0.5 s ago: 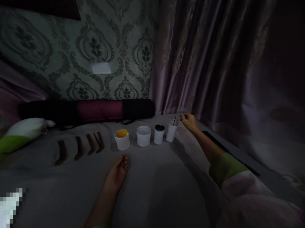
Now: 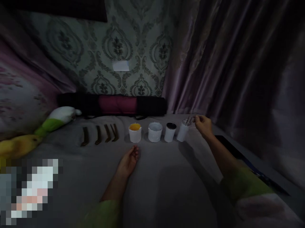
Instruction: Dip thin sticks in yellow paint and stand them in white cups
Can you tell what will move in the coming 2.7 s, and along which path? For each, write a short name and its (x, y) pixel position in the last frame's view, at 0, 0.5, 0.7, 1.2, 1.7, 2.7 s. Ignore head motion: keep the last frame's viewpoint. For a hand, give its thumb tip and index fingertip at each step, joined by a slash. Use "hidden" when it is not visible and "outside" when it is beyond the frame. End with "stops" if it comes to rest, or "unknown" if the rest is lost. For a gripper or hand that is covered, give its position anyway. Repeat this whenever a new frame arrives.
left hand: (135, 148)/(136, 147) (134, 147)/(136, 146) (134, 147)/(136, 147) (135, 147)/(136, 147) (126, 141)/(126, 142) unknown

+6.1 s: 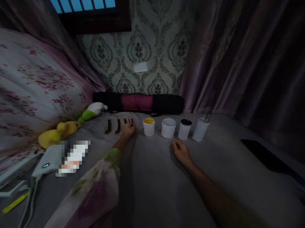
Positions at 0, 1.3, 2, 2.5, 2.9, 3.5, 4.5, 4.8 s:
thin brown stick: hidden (136, 125) (136, 126) (140, 117) (147, 123) (159, 121) (167, 134) (170, 135)

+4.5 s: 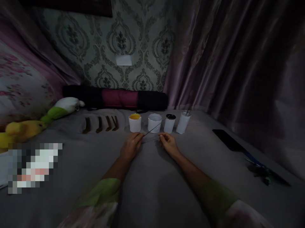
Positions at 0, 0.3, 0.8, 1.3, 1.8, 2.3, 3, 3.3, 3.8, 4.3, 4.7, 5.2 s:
thin brown stick: (154, 128) (156, 129) (158, 132) (158, 135) (160, 135) (160, 135) (162, 134) (162, 134) (160, 136) stops
left hand: (141, 139)/(146, 135) (142, 140)/(146, 135) (142, 141)/(147, 137) (144, 142)/(148, 138) (144, 142)/(150, 138) (144, 141)/(148, 137) (145, 136)/(146, 136) (146, 136)/(147, 137) (147, 138)/(148, 138) (146, 138)/(147, 138) stops
right hand: (160, 135)/(159, 135) (160, 135)/(159, 135) (158, 136)/(158, 134) (161, 134)/(159, 133) (160, 134)/(158, 135) (160, 134)/(159, 135) (162, 133)/(160, 134) (161, 133)/(160, 134) (161, 133)/(159, 134) (163, 133)/(161, 134) (165, 131)/(164, 133) (173, 129)/(170, 132)

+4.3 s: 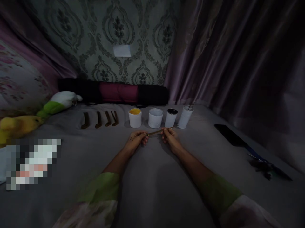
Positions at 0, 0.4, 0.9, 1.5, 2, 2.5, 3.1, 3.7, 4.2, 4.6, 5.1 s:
thin brown stick: (160, 132) (159, 131) (160, 131) (160, 131) (160, 131) (161, 131) (175, 126) (200, 110) (210, 99) (208, 96) (200, 97)
left hand: (147, 133)/(148, 133) (146, 133)/(147, 133) (145, 133)/(146, 133) (145, 133)/(146, 132) (145, 133)/(146, 133) (145, 133)/(146, 133) (141, 132)/(143, 132) (137, 131)/(139, 129) stops
right hand: (164, 128)/(162, 129) (167, 127)/(165, 128) (175, 124)/(171, 127) (175, 125)/(173, 127) (174, 125)/(173, 127) (175, 125)/(174, 127) (191, 121)/(189, 122) (223, 103)/(220, 104) (238, 87)/(231, 90) (228, 80)/(222, 84) (209, 84)/(204, 88)

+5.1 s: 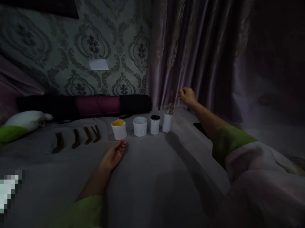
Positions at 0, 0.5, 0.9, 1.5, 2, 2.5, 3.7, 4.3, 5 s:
thin brown stick: (175, 102) (172, 105) (172, 106) (171, 108) stops
right hand: (180, 90)/(177, 94) (174, 96)/(172, 98) (173, 98)/(171, 100) (173, 102)/(171, 103) (173, 104)/(172, 106) (172, 105)/(172, 107) (173, 106)/(171, 107) (173, 107)/(173, 108) (176, 103)/(174, 105)

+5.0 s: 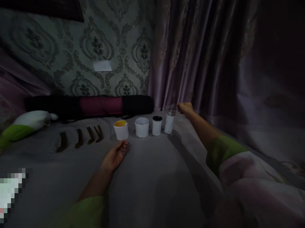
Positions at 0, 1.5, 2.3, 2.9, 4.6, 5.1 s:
right hand: (178, 104)/(177, 106) (185, 106)/(183, 108) unknown

